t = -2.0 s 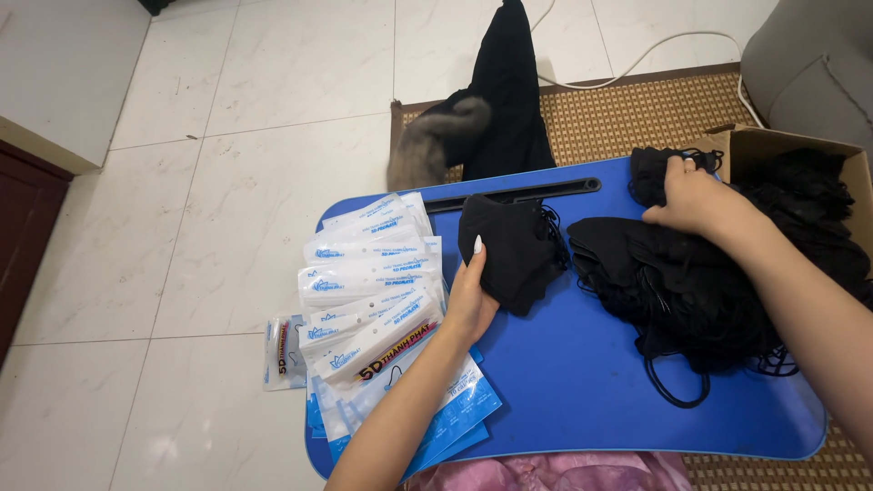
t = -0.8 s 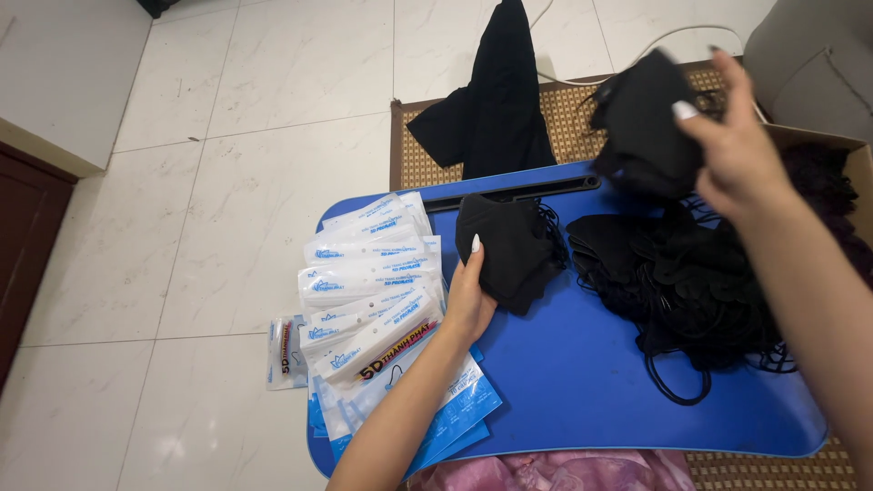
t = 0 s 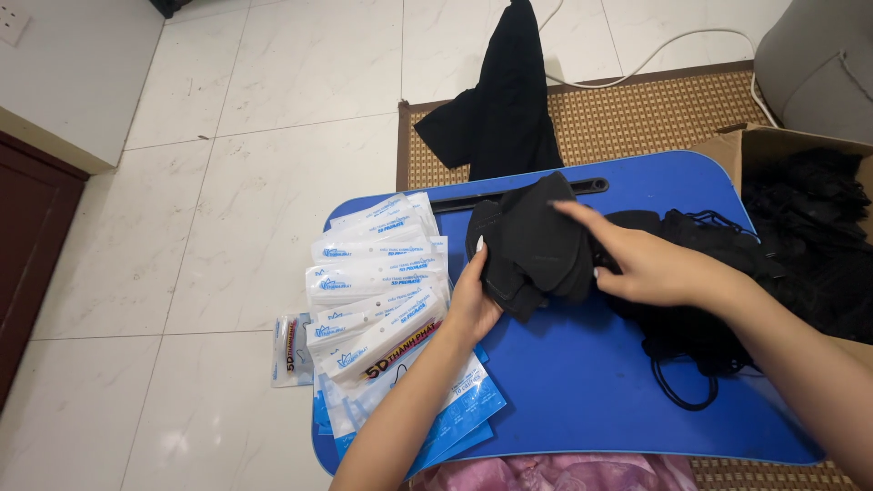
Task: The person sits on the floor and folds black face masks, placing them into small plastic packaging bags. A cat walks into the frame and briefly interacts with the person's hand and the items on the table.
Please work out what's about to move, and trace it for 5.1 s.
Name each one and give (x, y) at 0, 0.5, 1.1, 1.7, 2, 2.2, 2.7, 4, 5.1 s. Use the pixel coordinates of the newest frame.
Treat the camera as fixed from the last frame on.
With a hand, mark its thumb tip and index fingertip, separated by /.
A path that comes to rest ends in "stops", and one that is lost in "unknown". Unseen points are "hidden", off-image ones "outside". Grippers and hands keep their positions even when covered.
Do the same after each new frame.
stack of black face masks: (502, 266) (501, 254) (514, 249) (514, 238) (516, 240) (536, 256) (507, 236) stops
bunch of black face masks: (546, 239) (540, 257) (652, 130) hidden hidden hidden hidden hidden hidden
left hand: (484, 244)/(504, 236) (494, 245)/(517, 238) (482, 243)/(499, 230) (479, 241)/(503, 224) (510, 257)/(494, 229) (548, 286)/(525, 227) (506, 245)/(506, 226) (497, 246)/(514, 230) (497, 244)/(508, 225)
right hand: (602, 275)/(558, 207) (575, 286)/(550, 239) (678, 130)/(684, 114) (507, 272)/(497, 240) (556, 245)/(558, 194) (532, 267)/(531, 221) (505, 290)/(511, 237) (517, 286)/(518, 241) (537, 271)/(524, 243)

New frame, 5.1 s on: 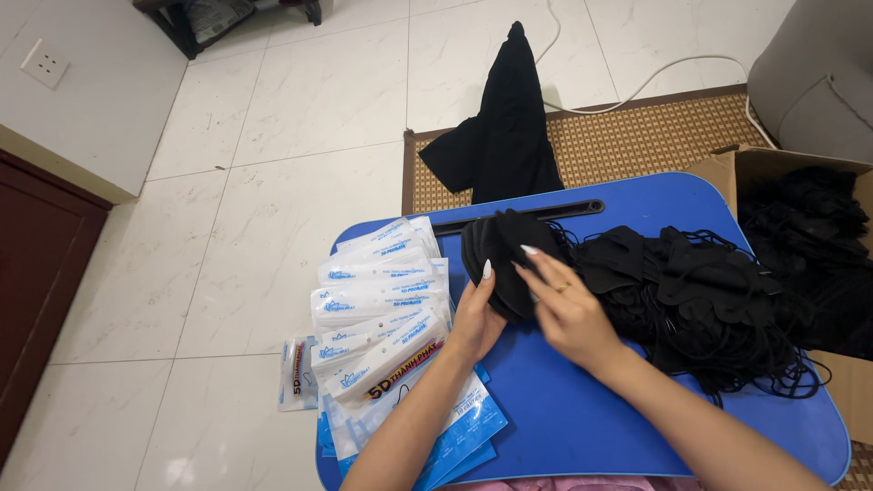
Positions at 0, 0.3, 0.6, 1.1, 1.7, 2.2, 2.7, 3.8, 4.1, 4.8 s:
right hand: (532, 292)/(518, 266) (513, 307)/(513, 264) (525, 293)/(515, 261) (561, 283)/(548, 246) (520, 299)/(522, 254) (522, 298)/(527, 249) (554, 284)/(550, 242) (558, 283)/(542, 247) (552, 284)/(528, 254) (545, 282)/(533, 245)

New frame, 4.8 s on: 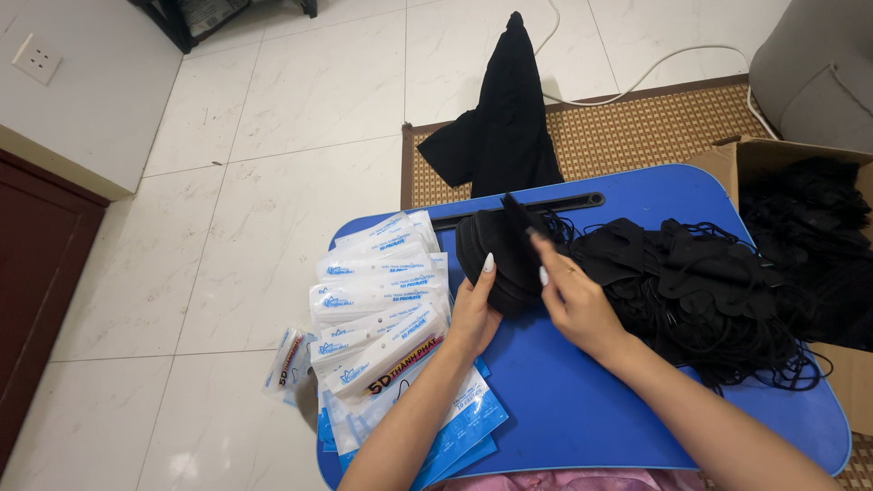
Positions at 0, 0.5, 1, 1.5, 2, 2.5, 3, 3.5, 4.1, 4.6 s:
stack of black face masks: (505, 254) (503, 251) (503, 257) (504, 251) (506, 256) (506, 251) (511, 254) (510, 258) (510, 258) (521, 267)
left hand: (494, 260)/(505, 245) (492, 259)/(506, 245) (489, 259)/(503, 247) (480, 257)/(504, 247) (478, 257)/(500, 248) (485, 256)/(507, 245) (486, 261)/(512, 248) (500, 264)/(511, 246) (495, 264)/(507, 246) (530, 278)/(497, 252)
right hand: (547, 276)/(534, 238) (520, 288)/(510, 257) (574, 263)/(556, 237) (513, 296)/(513, 255) (572, 271)/(561, 235) (520, 290)/(507, 261) (526, 287)/(518, 254) (534, 283)/(524, 248) (540, 274)/(529, 244) (642, 229)/(661, 204)

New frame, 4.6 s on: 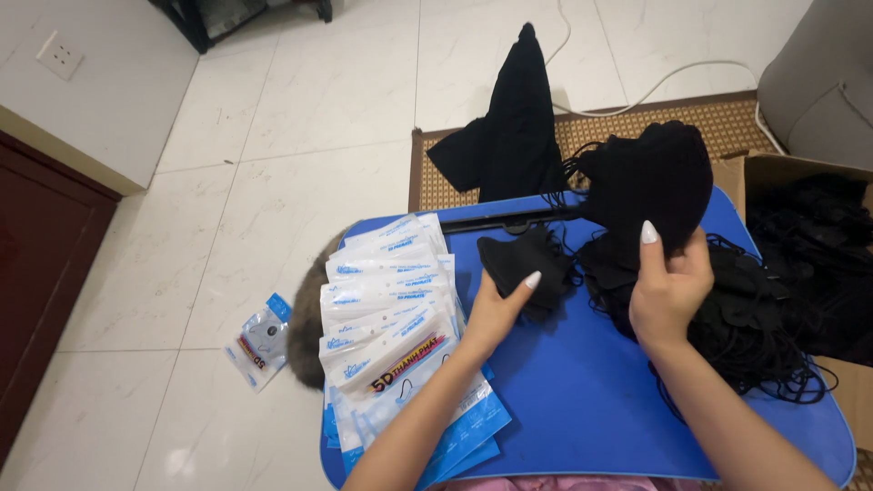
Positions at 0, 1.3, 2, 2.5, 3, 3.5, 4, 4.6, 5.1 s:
stack of black face masks: (525, 266) (536, 267) (531, 266) (501, 248) (505, 250) stops
left hand: (534, 276)/(502, 251) (532, 278)/(536, 247) (528, 274)/(526, 244) (510, 262)/(511, 240) (526, 278)/(517, 251) (521, 278)/(511, 247) (508, 279)/(506, 249) (517, 275)/(508, 244) (514, 271)/(506, 242)
right hand: (645, 230)/(664, 206) (555, 268)/(585, 217) (547, 280)/(566, 234) (522, 292)/(521, 256) (530, 292)/(524, 258) (533, 293)/(532, 250) (565, 277)/(555, 246) (531, 291)/(524, 256) (553, 279)/(538, 245)

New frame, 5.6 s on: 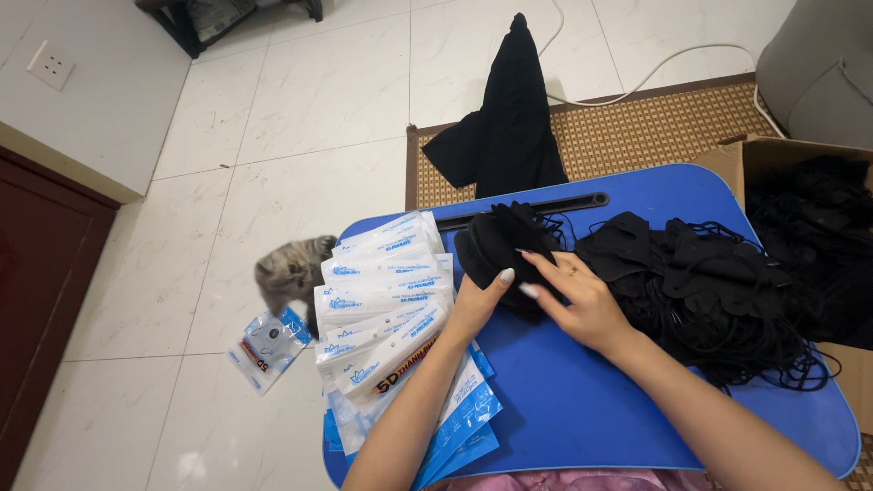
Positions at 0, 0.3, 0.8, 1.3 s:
right hand: (535, 285)/(526, 252) (555, 276)/(546, 237) (532, 284)/(527, 247) (567, 272)/(557, 235)

